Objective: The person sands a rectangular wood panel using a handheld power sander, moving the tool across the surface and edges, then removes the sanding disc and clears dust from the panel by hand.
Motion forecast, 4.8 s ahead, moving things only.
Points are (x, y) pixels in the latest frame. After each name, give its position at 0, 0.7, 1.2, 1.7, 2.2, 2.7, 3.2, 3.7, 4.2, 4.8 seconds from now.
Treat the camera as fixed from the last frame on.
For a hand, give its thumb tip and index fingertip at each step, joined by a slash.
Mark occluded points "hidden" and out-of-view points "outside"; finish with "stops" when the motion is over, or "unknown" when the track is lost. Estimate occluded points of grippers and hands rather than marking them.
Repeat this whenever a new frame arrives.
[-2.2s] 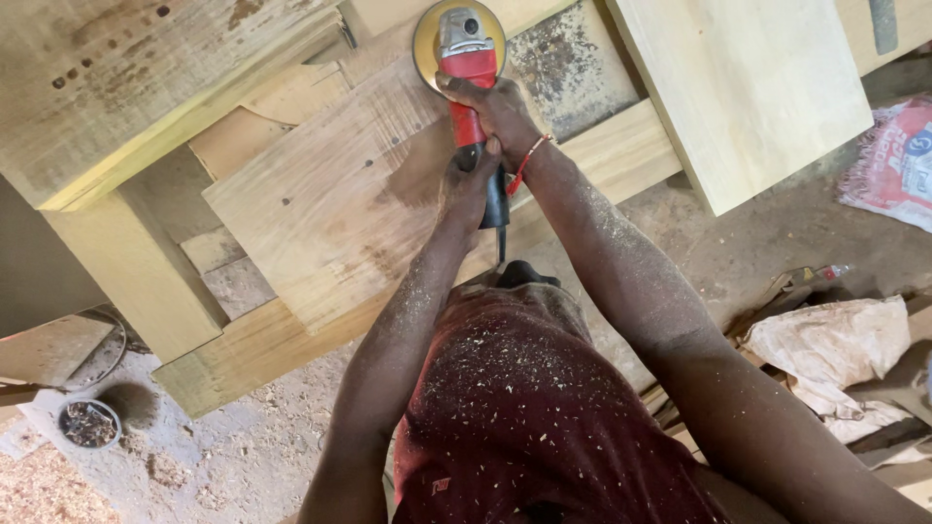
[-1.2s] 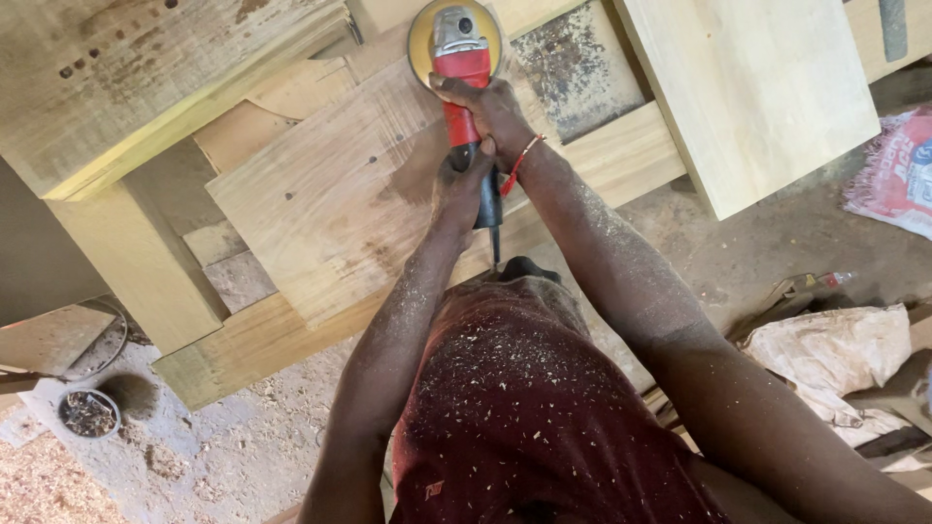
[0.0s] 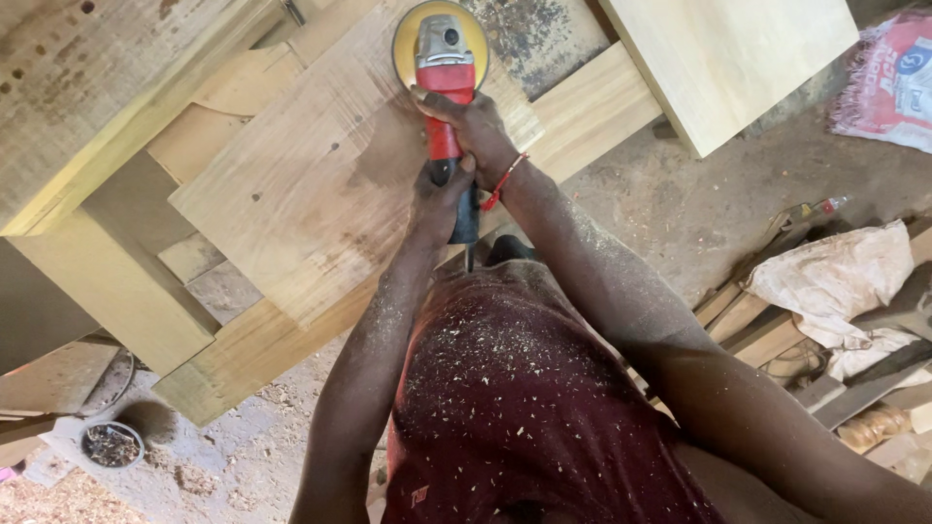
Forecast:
red and black power sander with disc: (443, 119) (458, 132) (475, 147) (486, 150) (485, 160) (488, 161) (503, 161) (417, 199) (436, 180) (520, 119)
left hand: (470, 162)/(465, 166) (481, 174)/(476, 180) (494, 191)/(486, 191) (501, 197)/(492, 198) (502, 208)/(491, 207) (501, 210)/(495, 209) (520, 207)/(508, 204) (446, 237)/(448, 238) (467, 222)/(469, 223) (548, 165)/(543, 172)
right hand: (421, 100)/(424, 99) (436, 107)/(443, 113) (458, 122)/(463, 128) (467, 130)/(471, 136) (469, 136)/(474, 143) (475, 136)/(479, 145) (491, 134)/(492, 144) (390, 194)/(403, 181) (410, 165)/(420, 172) (505, 89)/(498, 106)

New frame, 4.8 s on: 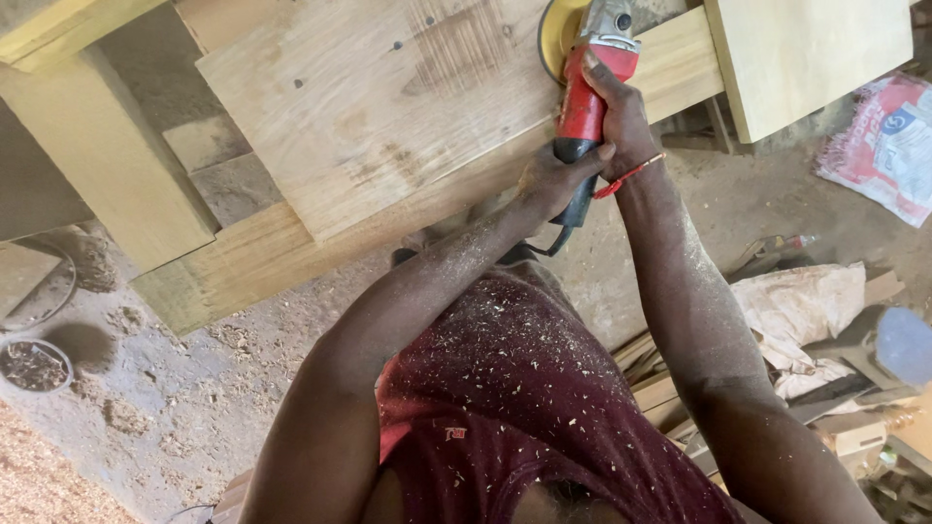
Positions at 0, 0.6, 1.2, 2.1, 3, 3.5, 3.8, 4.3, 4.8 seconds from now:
red and black power sander with disc: (590, 96) (437, 140) (579, 97) (404, 122) (608, 30) (366, 104) (429, 72) outside (526, 6)
left hand: (609, 151)/(591, 160) (474, 187)/(476, 194) (600, 155)/(588, 164) (443, 164)/(456, 176) (631, 89)/(609, 109) (420, 145)/(426, 148) (470, 118)/(477, 138) (611, 56)/(593, 78) (565, 65)/(557, 81)
right hand: (590, 57)/(569, 76) (412, 124)/(419, 113) (571, 71)/(562, 84) (376, 113)/(384, 100) outside/(582, 7) (335, 98)/(350, 92) (397, 57)/(412, 58) outside outside

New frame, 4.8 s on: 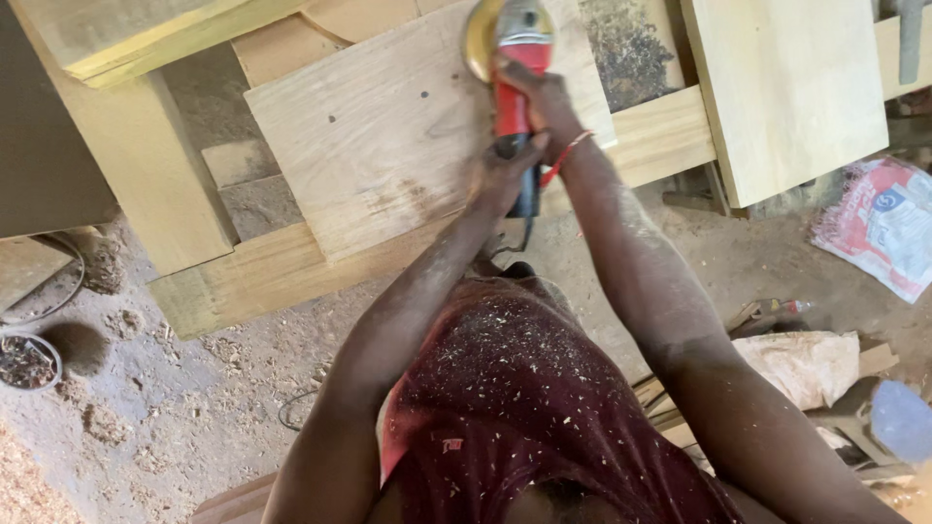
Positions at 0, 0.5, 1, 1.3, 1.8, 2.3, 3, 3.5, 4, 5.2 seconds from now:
red and black power sander with disc: (514, 92) (429, 122) (593, 61) (572, 62) (529, 61) (581, 111) (569, 185) (524, 160) (368, 161) (361, 150)
left hand: (544, 142)/(539, 153) (465, 166)/(466, 177) (622, 111)/(609, 122) (600, 113)/(587, 123) (550, 106)/(544, 125) (589, 163)/(570, 173) (576, 240)/(558, 233) (547, 213)/(536, 211) (412, 193)/(420, 204) (405, 184)/(414, 190)
right hand: (504, 75)/(501, 83) (402, 110)/(410, 113) (583, 33)/(574, 52) (557, 38)/(550, 54) (508, 35)/(503, 61) (581, 79)/(562, 101) (573, 159)/(566, 166) (520, 131)/(505, 139) (335, 149)/(347, 150) (325, 142)/(339, 147)

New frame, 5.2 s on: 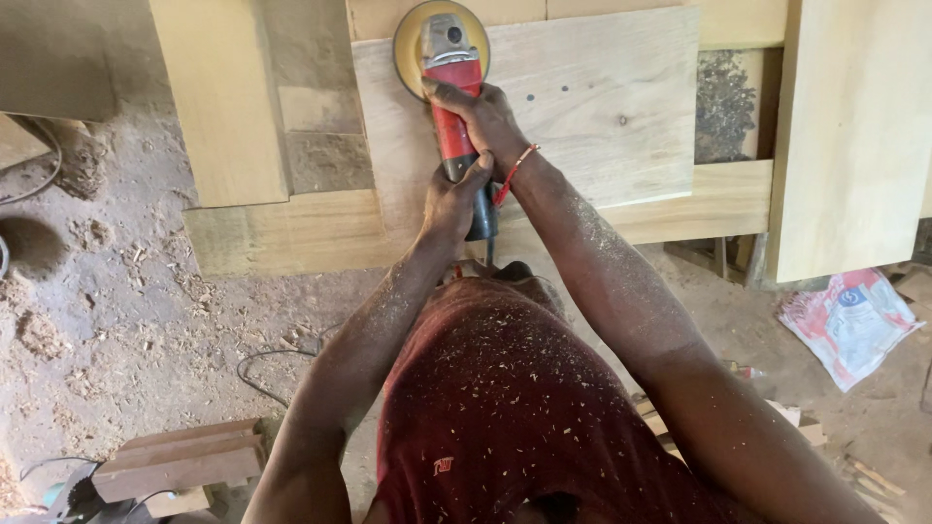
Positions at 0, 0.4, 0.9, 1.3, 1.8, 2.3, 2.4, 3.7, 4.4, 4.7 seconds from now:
red and black power sander with disc: (456, 111) (527, 108) (568, 83) (552, 155) (536, 148) (492, 154) (497, 152) (436, 193) (455, 198) (413, 208)
left hand: (491, 159)/(484, 169) (559, 158)/(540, 169) (604, 140)/(589, 154) (577, 208)/(558, 205) (560, 204)/(546, 205) (526, 202)/(512, 204) (530, 202)/(518, 202) (478, 235)/(478, 224) (491, 241)/(495, 232) (449, 245)/(458, 241)
right hand: (432, 91)/(432, 101) (513, 80)/(507, 93) (570, 57)/(549, 58) (547, 129)/(536, 138) (516, 136)/(515, 139) (469, 142)/(472, 144) (475, 142)/(477, 143) (404, 199)/(419, 190) (424, 200)/(433, 194) (380, 213)/(396, 198)

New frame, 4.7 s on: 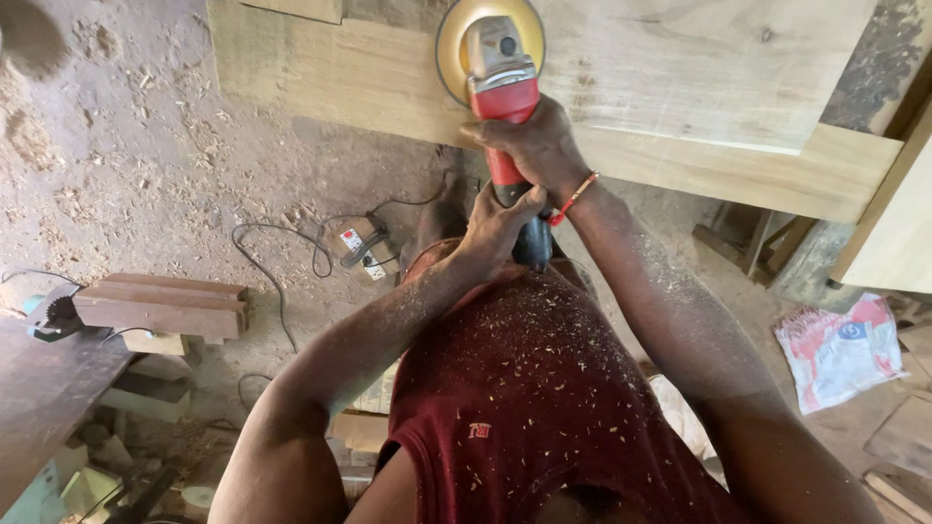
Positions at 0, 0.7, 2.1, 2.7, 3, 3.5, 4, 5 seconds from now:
red and black power sander with disc: (507, 137) (497, 141) (588, 134) (653, 135) (692, 140) (677, 117) (613, 52) (620, 32)
left hand: (538, 194)/(537, 189) (530, 195)/(524, 190) (607, 207)/(587, 189) (565, 260)/(587, 201) (594, 274)/(611, 206) (626, 233)/(612, 175) (567, 152)/(548, 91) (572, 157)/(580, 76)
right hand: (470, 131)/(489, 119) (462, 138)/(479, 126) (562, 122)/(566, 122) (646, 122)/(640, 115) (703, 138)/(682, 108) (709, 127)/(652, 99) (577, 97)/(586, 77) (586, 94)/(616, 77)

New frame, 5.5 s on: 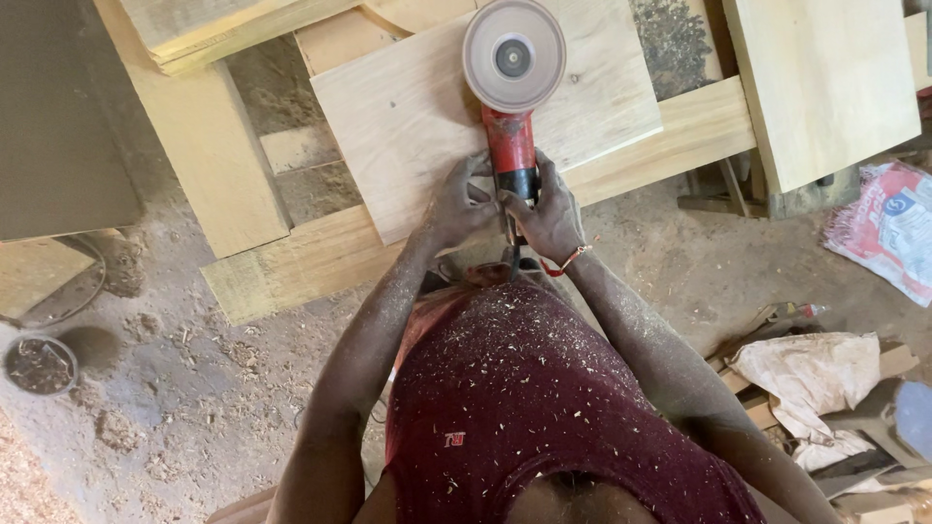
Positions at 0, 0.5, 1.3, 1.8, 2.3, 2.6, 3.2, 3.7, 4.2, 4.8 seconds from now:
left hand: (504, 208)/(482, 152) (495, 191)/(475, 142) (493, 188)/(474, 144) (520, 141)/(471, 88) (544, 123)/(484, 79) (542, 120)/(487, 73) (537, 107)/(492, 71) (547, 119)/(497, 71) (543, 121)/(491, 76) (539, 118)/(485, 76)
right hand: (508, 198)/(535, 152) (497, 213)/(535, 157) (497, 215)/(529, 167) (501, 217)/(529, 165) (554, 38)/(566, 16) (491, 59)/(493, 25) (495, 52)/(514, 35) (498, 45)/(509, 22) (483, 59)/(484, 36) (489, 66)/(486, 20)

